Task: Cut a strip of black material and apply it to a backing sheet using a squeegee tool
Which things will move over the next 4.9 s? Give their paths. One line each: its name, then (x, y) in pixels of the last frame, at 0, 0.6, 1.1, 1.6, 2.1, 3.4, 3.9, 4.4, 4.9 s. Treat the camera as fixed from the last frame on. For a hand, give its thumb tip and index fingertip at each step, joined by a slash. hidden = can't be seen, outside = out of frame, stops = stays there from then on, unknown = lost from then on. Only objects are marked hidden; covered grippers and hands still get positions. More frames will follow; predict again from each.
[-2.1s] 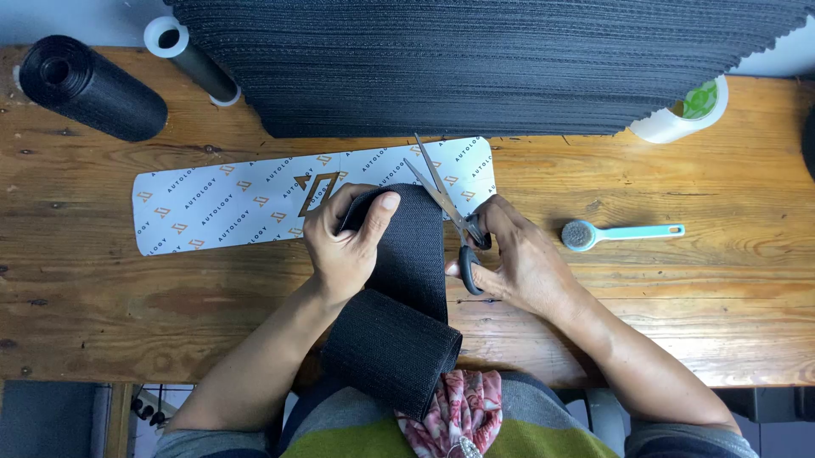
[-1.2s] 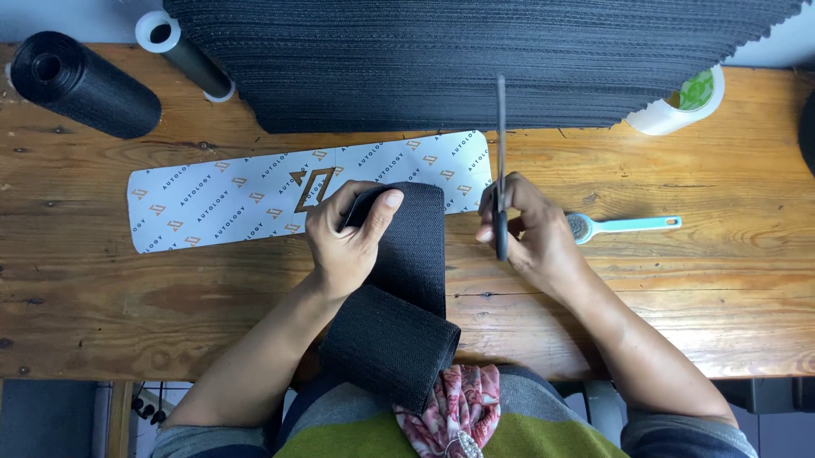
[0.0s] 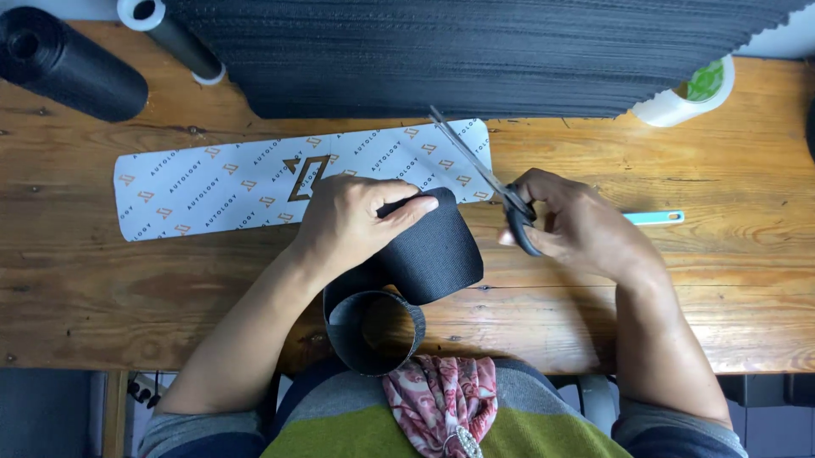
black textured strip: (410, 261) (408, 266) (409, 268) (409, 268) (406, 269) (408, 266) (386, 226) (394, 217) (385, 196)
black-handled scissors: (494, 182) (480, 207) (478, 204) (478, 202) (479, 204) (514, 186) (570, 161) (573, 182) (573, 182)
left hand: (427, 198)/(414, 203) (425, 208)/(422, 196) (424, 207)/(435, 195) (422, 205)/(433, 192) (425, 212)/(430, 197) (425, 205)/(415, 206) (352, 143)/(371, 120) (334, 135)/(321, 122) (314, 139)/(297, 84)
right hand: (503, 235)/(524, 220) (503, 260)/(514, 225) (500, 257)/(512, 214) (500, 243)/(521, 200) (501, 245)/(518, 205) (534, 222)/(547, 194) (588, 192)/(602, 155) (457, 289)/(446, 235) (444, 287)/(424, 256)

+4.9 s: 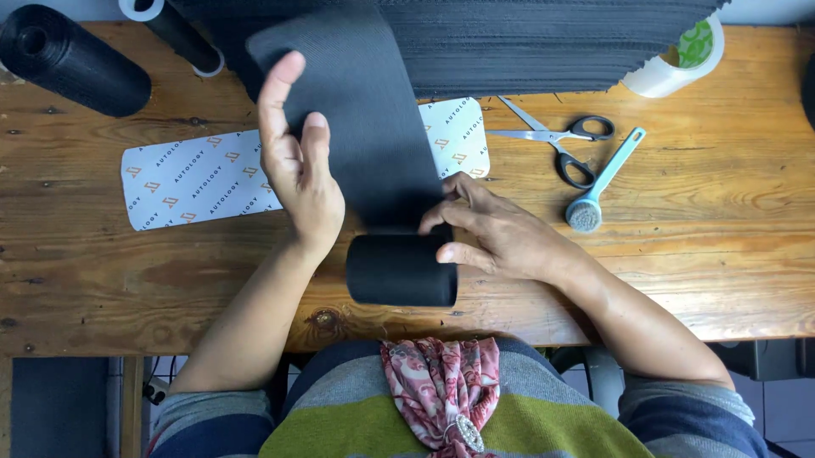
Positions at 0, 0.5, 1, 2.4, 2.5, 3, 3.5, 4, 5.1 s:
black textured strip: (382, 172) (335, 122) (299, 119) (332, 107) (327, 103) (282, 169) (383, 163) (389, 162) (373, 165)
white printed backing sheet: (252, 173) (252, 173) (252, 173) (252, 173) (252, 173) (252, 173) (303, 214) (294, 225) (284, 226)
left hand: (310, 117)/(291, 64) (230, 109)/(155, 72) (168, 137)/(142, 138) (189, 143)/(196, 155) (182, 144)/(183, 147) (82, 164)/(85, 167) (211, 186)/(189, 148) (235, 205)/(196, 155) (209, 200)/(190, 174)
right hand: (443, 258)/(423, 232) (486, 229)/(442, 206) (457, 159)/(447, 154) (520, 208)/(481, 132) (527, 182)/(492, 122) (475, 156)/(466, 134) (540, 120)/(547, 104) (543, 137)/(544, 92) (533, 139)/(556, 116)

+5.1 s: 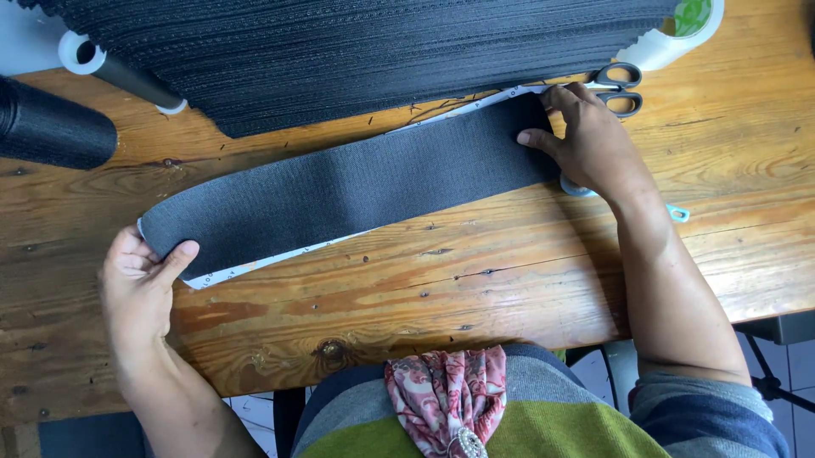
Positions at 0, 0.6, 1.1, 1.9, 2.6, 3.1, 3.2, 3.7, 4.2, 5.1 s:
black textured strip: (357, 186) (344, 177) (358, 168) (362, 139) (367, 182) (362, 172) (360, 170) (360, 169) (366, 174) (362, 189)
white printed backing sheet: (274, 260) (343, 133) (343, 133) (343, 133) (343, 133) (343, 133) (343, 133) (343, 133) (313, 139) (295, 157)
left hand: (193, 244)/(169, 220) (168, 224)/(119, 200) (174, 211)/(158, 196) (142, 212)/(131, 214) (157, 224)/(176, 213) (197, 199)/(191, 177) (198, 198)/(191, 175) (204, 194)/(161, 149) (206, 199)/(168, 148) (204, 214)/(162, 171)
right hand: (522, 136)/(544, 108) (532, 130)/(553, 131) (540, 113)/(553, 129) (565, 96)/(592, 89) (545, 139)/(545, 118) (529, 143)/(527, 121) (527, 144)/(527, 117) (527, 154)/(537, 100) (534, 157)/(542, 105) (532, 174)/(532, 108)

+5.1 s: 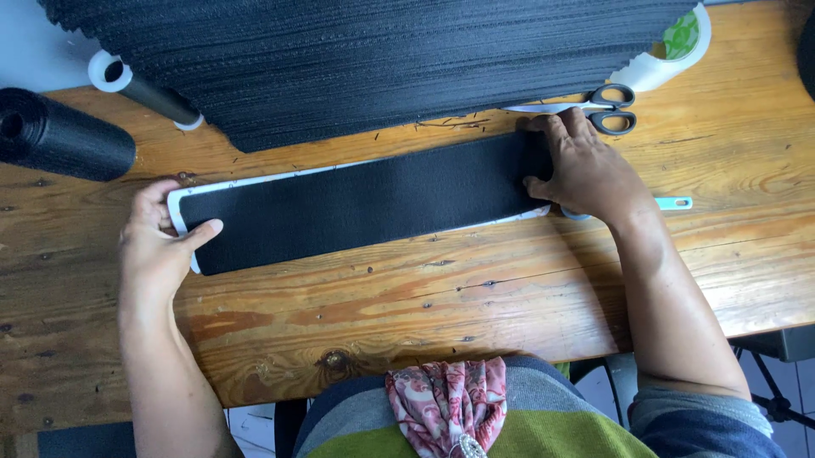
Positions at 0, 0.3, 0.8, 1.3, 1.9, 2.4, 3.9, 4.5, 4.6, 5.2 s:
black textured strip: (369, 202) (361, 198) (361, 189) (361, 189) (351, 191) (353, 192) (366, 205) (363, 190) stops
white printed backing sheet: (306, 172) (370, 242) (371, 233) (266, 167) (288, 163) (285, 166) (429, 233) (177, 239) (179, 237) (437, 230)
left hand: (217, 225)/(179, 183) (204, 218)/(175, 194) (192, 223)/(175, 197) (189, 217)/(166, 216) (179, 226)/(168, 210) (183, 225)/(160, 217) (399, 249)/(387, 192) (398, 243)/(401, 194) stops
right hand: (533, 188)/(532, 127) (529, 180)/(540, 129) (538, 152)/(548, 125) (541, 155)/(533, 137) (536, 164)/(561, 146) (528, 151)/(532, 142) (517, 173)/(517, 162) (515, 171)/(525, 170) stops

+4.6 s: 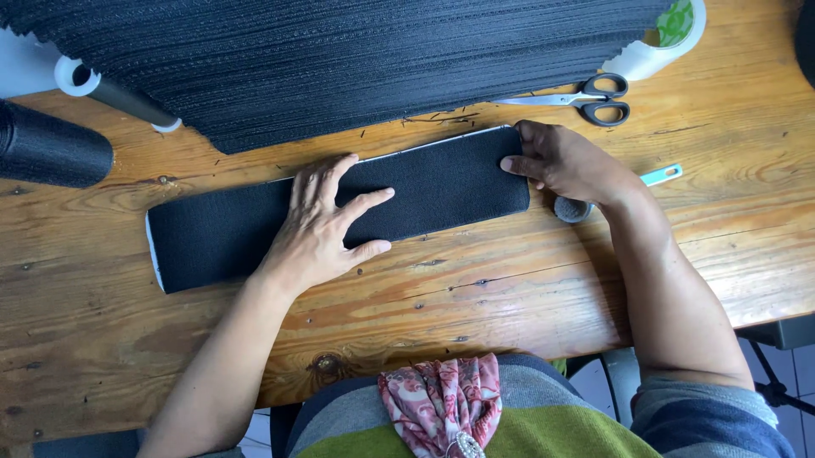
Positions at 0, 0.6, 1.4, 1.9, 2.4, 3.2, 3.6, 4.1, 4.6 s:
black textured strip: (350, 188) (349, 189) (352, 187) (355, 196) (359, 190) (337, 191) (347, 196) (351, 202) (354, 209)
white printed backing sheet: (153, 248) (425, 231) (429, 234) (428, 239) (433, 254) stops
light blue round-headed brush: (649, 178) (649, 178) (649, 178) (649, 178) (649, 178) (649, 178) (577, 200) (516, 157) (444, 214)
left hand: (386, 244)/(390, 193) (387, 241)/(385, 192) (388, 245)/(383, 197) (388, 246)/(391, 193) (393, 249)/(390, 195) (379, 239)/(371, 185) (390, 244)/(389, 179) (393, 243)/(395, 187) (393, 252)/(394, 197)
right hand: (504, 167)/(514, 165) (501, 163)/(515, 166) (511, 165)/(514, 158) (509, 173)/(509, 133) (509, 175)/(513, 142) (615, 195)/(596, 161) (561, 216)/(574, 198) (531, 166)/(532, 142) (450, 213)/(451, 199)

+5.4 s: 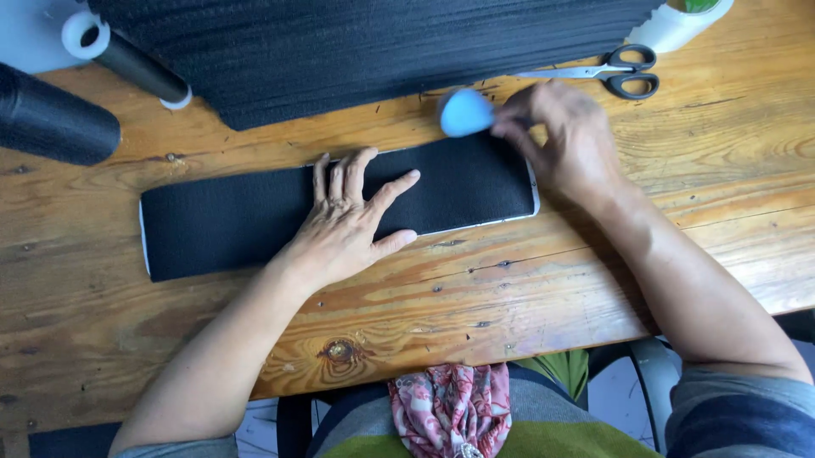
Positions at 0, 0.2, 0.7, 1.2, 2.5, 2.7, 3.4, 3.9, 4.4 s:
black textured strip: (369, 187) (369, 188) (372, 185) (372, 182) (367, 190) (367, 189) (364, 186) (333, 207) (336, 208)
light blue round-headed brush: (494, 117) (481, 118) (484, 148) (553, 13) (503, 38) (464, 114) (550, 74) (598, 102) (662, 44)
left hand: (410, 234)/(413, 173) (410, 235)/(413, 173) (411, 236)/(412, 178) (412, 234)/(417, 171) (409, 235)/(411, 173) (408, 237)/(411, 174) (405, 243)/(408, 177) (449, 233)/(452, 171) (449, 231)/(455, 171)
right hand: (495, 127)/(504, 117) (491, 125)/(486, 131) (462, 170)/(488, 176) (505, 105)/(529, 107) (503, 132)/(508, 147) (455, 197)/(458, 195) (504, 136)/(513, 133) (521, 191)/(523, 182) (563, 129)/(556, 132)

